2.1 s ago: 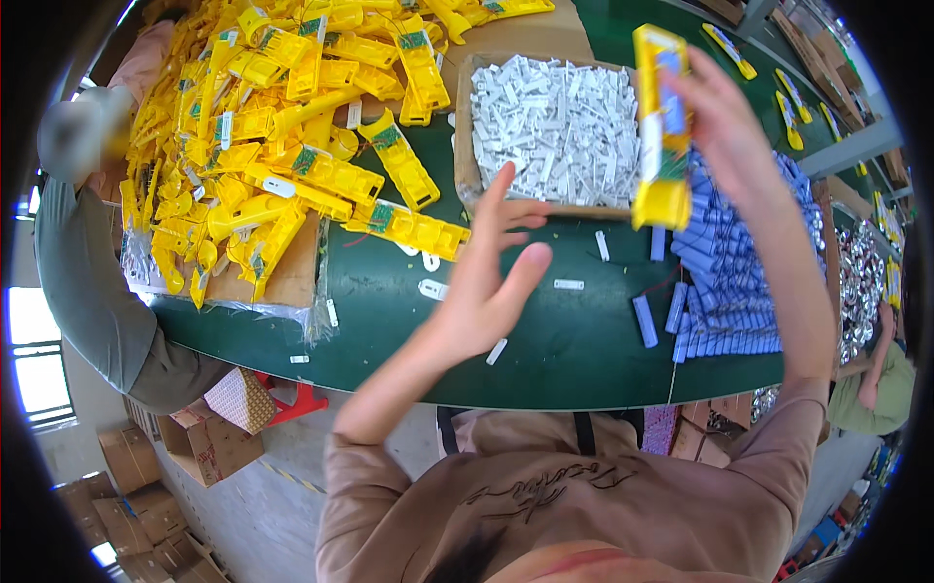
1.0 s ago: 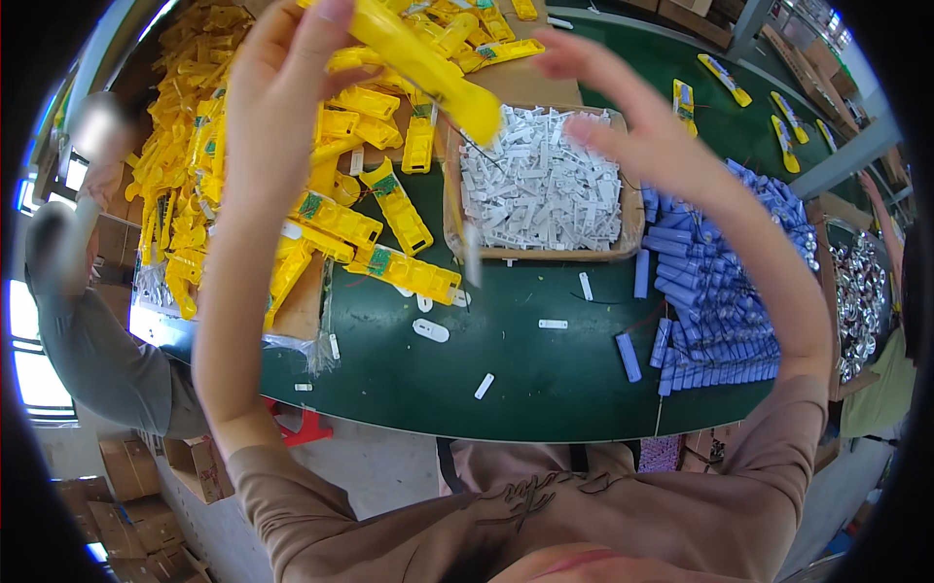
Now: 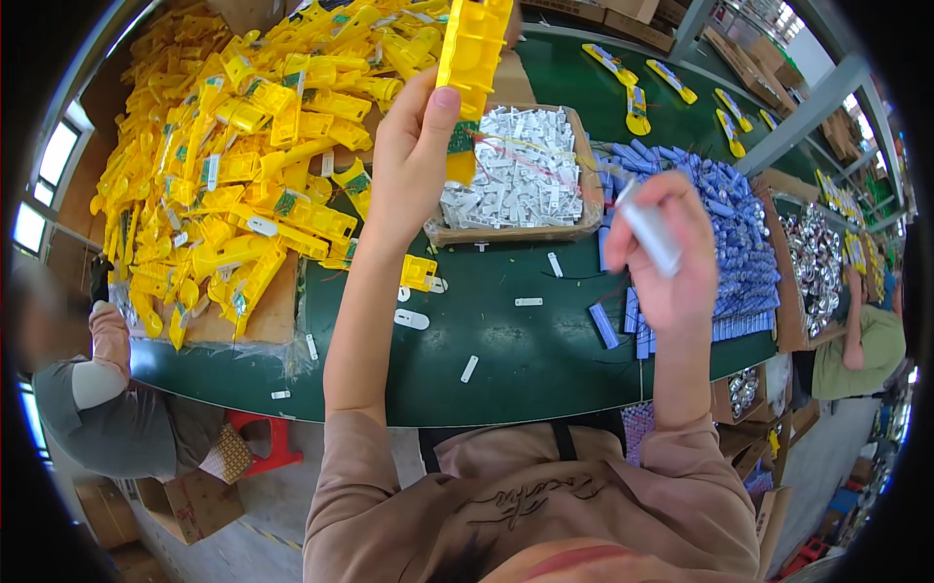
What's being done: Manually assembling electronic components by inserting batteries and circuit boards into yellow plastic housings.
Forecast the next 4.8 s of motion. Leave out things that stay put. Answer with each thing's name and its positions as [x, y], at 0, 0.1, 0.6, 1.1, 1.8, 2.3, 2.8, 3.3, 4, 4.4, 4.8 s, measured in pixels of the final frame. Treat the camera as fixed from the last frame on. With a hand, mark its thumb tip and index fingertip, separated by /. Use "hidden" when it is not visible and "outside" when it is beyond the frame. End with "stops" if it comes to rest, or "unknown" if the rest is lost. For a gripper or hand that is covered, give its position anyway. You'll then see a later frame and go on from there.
yellow plastic housing with circuit board: [467, 80] [491, 92] [630, 200] [648, 251] [639, 247] [644, 252] [635, 227] [609, 206] [576, 179] [582, 181] [569, 167]
left hand: [440, 89]/[468, 83] [464, 99]/[496, 102] [579, 217]/[587, 192] [602, 256]/[601, 251] [579, 204]/[600, 217] [591, 212]/[613, 201] [578, 208]/[600, 185] [566, 204]/[578, 172] [552, 190]/[558, 157] [554, 200]/[560, 159] [550, 188]/[552, 144]
right hand: [661, 210]/[621, 165] [697, 159]/[647, 130] [680, 174]/[650, 193] [708, 200]/[678, 181] [646, 244]/[657, 188] [641, 230]/[674, 180] [648, 235]/[656, 191] [595, 227]/[599, 233] [552, 224]/[562, 228] [559, 223]/[565, 224] [610, 252]/[615, 241]

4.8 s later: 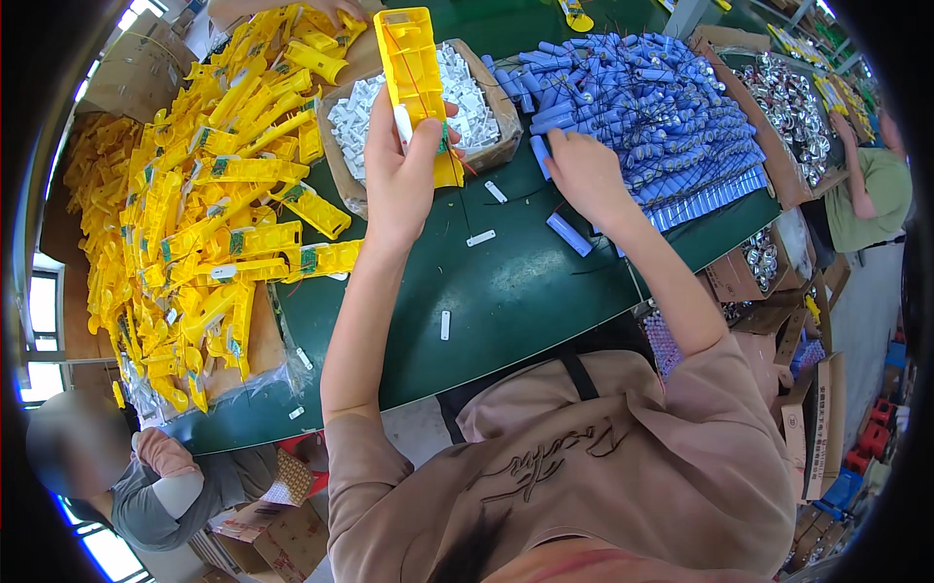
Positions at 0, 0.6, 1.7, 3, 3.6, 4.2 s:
yellow plastic housing with circuit board: [417, 90] [407, 93] [467, 116] [463, 121] [452, 120] [450, 114]
blue cylindrical battery: [541, 157] [522, 183] [482, 97] [471, 102] [460, 101] [452, 88]
left hand: [432, 119]/[420, 78] [422, 118]/[408, 74] [480, 142]/[467, 95] [480, 142]/[469, 102] [477, 143]/[458, 102] [465, 133]/[456, 98]
right hand: [552, 158]/[553, 145] [536, 188]/[530, 177] [486, 69]/[486, 54] [469, 86]/[473, 67] [456, 91]/[466, 74] [453, 71]/[447, 22]

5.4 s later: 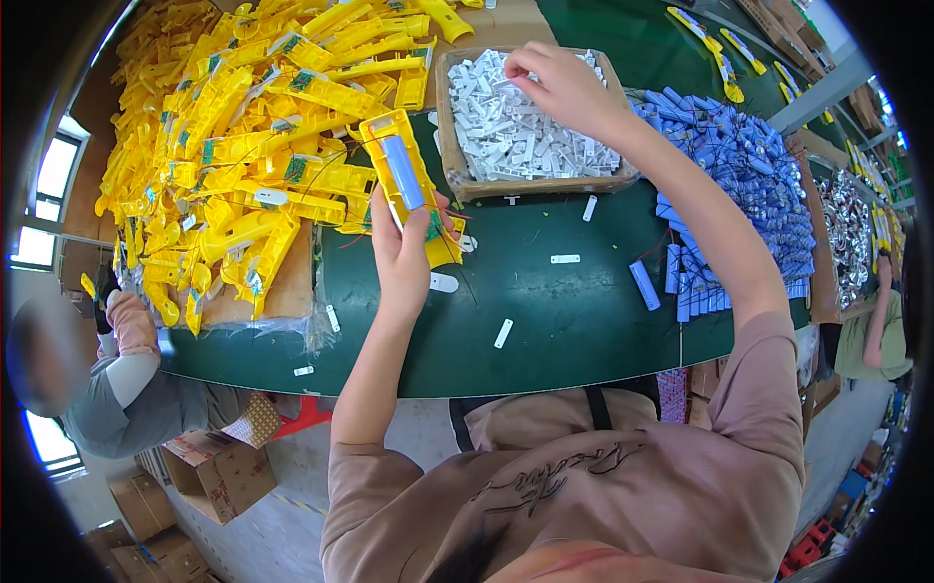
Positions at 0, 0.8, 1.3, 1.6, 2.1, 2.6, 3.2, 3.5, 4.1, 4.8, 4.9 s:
yellow plastic housing with circuit board: [407, 182] [488, 216] [502, 230] [498, 225] [514, 201] [654, 41] [654, 53] stops
yellow plastic housing with circuit board: [394, 163] [394, 163] [394, 163] [394, 163] [394, 163] [393, 167] [347, 45] [502, 18] [528, 55] [520, 122] [546, 125]
blue cylindrical battery: [403, 172] [493, 219] [505, 223] [499, 214] [510, 177] [651, 25] [654, 36] stops
small white plastic strip: hidden [497, 158] [504, 157] [496, 151] [494, 121] [647, 6] hidden hidden hidden hidden hidden
left hand: [421, 210]/[414, 180] [493, 261]/[479, 200] [501, 270]/[498, 209] [497, 262]/[500, 210] [506, 243]/[470, 166] [383, 200]/[417, 167] [354, 48]/[327, 22] outside [538, 146]/[568, 57] [516, 171]/[523, 145] [532, 186]/[539, 158]
right hand: [519, 83]/[517, 77] [519, 165]/[524, 153] [514, 163]/[488, 149] [500, 159]/[480, 148] [490, 153]/[488, 117] [634, 9]/[636, 16] [619, 12]/outside [586, 125]/[526, 46] [673, 274]/[554, 255] [825, 182]/[780, 139] [758, 144]/[711, 152]

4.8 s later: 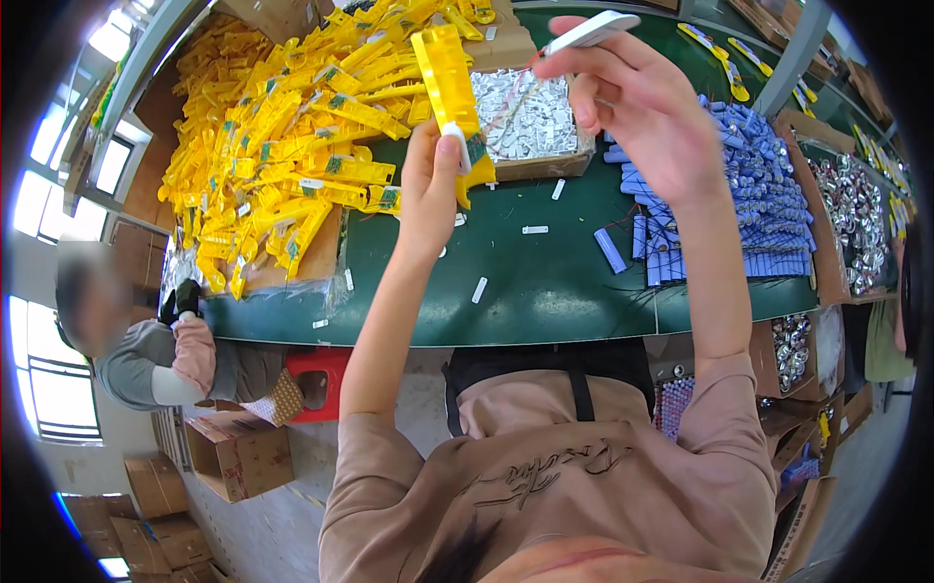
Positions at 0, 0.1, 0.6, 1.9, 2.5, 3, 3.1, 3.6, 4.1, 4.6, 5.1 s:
yellow plastic housing with circuit board: [454, 111] [475, 110] [527, 179] [561, 259] [541, 238] [512, 214] [506, 209] [536, 225] [520, 201] [498, 199] [481, 218]
blue cylindrical battery: [610, 251] [610, 251] [610, 251] [610, 251] [610, 251] [610, 251] [610, 251] [610, 251] [610, 251] [591, 246] [572, 241]
left hand: [445, 137]/[459, 125] [459, 147]/[474, 134] [509, 216]/[506, 208] [519, 272]/[534, 242] [512, 254]/[519, 222] [491, 225]/[495, 198] [489, 223]/[493, 196] [530, 259]/[514, 218] [506, 218]/[511, 193] [505, 223]/[493, 189] [484, 241]/[473, 208]
right hand: [612, 56]/[565, 50] [577, 67]/[552, 88] [593, 129]/[576, 160] [568, 236]/[571, 186] [550, 228]/[551, 198] [548, 262]/[553, 257] [571, 273]/[574, 265] [556, 239]/[567, 238] [535, 250]/[546, 246] [557, 262]/[562, 250] [576, 248]/[574, 215]

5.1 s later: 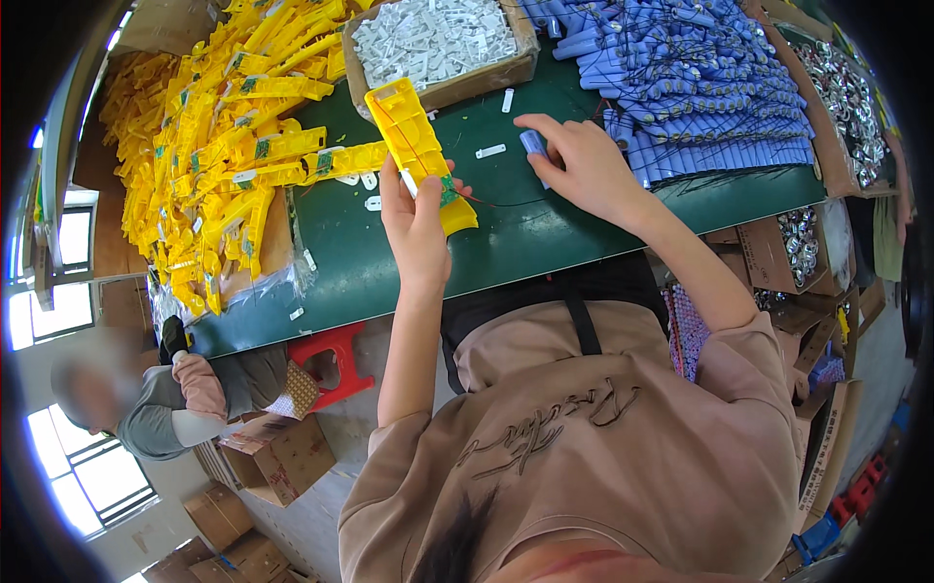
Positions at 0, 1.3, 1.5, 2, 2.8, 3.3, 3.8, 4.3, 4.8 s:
yellow plastic housing with circuit board: [417, 153] [380, 171] [418, 171] [441, 165] [474, 162] [464, 165] [461, 161] [435, 157] [323, 129]
blue cylindrical battery: [536, 153] [548, 179] [535, 183] [559, 152] [487, 153] [471, 146] [460, 146] [425, 143] [306, 114]
left hand: [429, 177]/[409, 144] [396, 197]/[375, 165] [431, 201]/[409, 166] [455, 199]/[426, 157] [493, 195]/[464, 151] [485, 191]/[452, 152] [471, 182]/[451, 148] [437, 186]/[428, 154] [331, 145]/[328, 128]
right hand: [541, 160]/[530, 123] [552, 186]/[553, 166] [537, 185]/[527, 150] [571, 136]/[524, 106] [472, 151]/[486, 125] [462, 146]/[472, 125] [464, 145]/[463, 96] [528, 81]/[515, 67] [425, 55]/[428, 49]

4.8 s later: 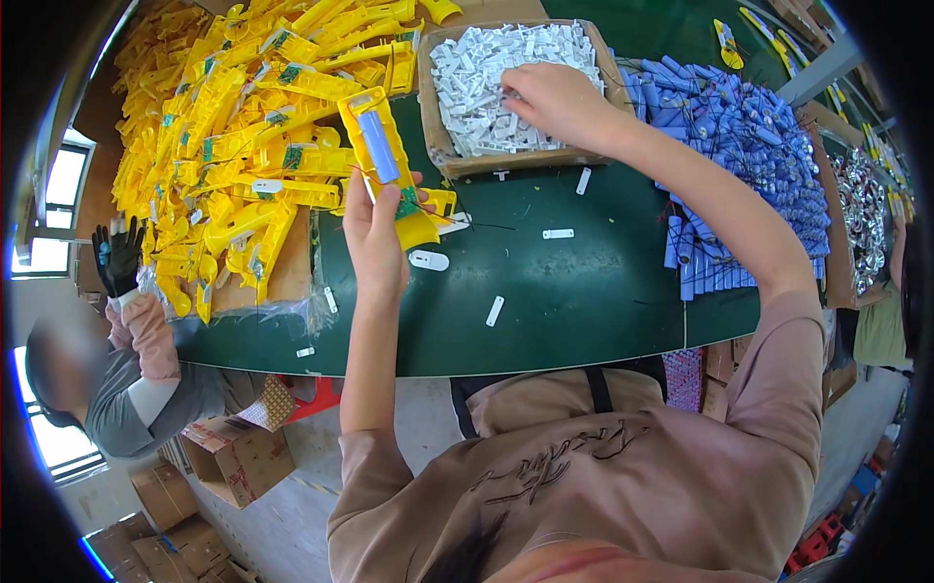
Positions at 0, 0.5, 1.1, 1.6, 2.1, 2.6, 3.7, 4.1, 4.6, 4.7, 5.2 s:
yellow plastic housing with circuit board: [384, 163] [433, 187] [503, 227] [547, 235] [557, 253] [566, 224] [559, 200] [619, 116] [673, 17] [678, 29] [678, 39]
blue cylindrical battery: [378, 147] [440, 194] [512, 244] [558, 251] [562, 252] [571, 211] [561, 176] [623, 82] [672, 2] [676, 13] [668, 28]
small white plastic strip: hidden [544, 140] [601, 181] [584, 184] [567, 175] [575, 138] [557, 112] [615, 21] hidden hidden hidden
left hand: [391, 187]/[388, 162] [440, 234]/[417, 180] [511, 287]/[483, 222] [535, 291]/[518, 224] [544, 296]/[538, 232] [562, 261]/[553, 200] [561, 236]/[545, 176] [520, 230]/[496, 162] [394, 210]/[387, 179] [383, 213]/[376, 186] [343, 214]/[333, 189]
right hand: [509, 103]/[512, 96] [548, 146]/[538, 132] [621, 176]/[610, 157] [611, 192]/[607, 175] [573, 182]/[558, 157] [585, 210]/[575, 119] [568, 192]/[559, 107] [621, 82]/[617, 5] [667, 1]/outside [668, 8]/[661, 4] [666, 26]/[662, 24]

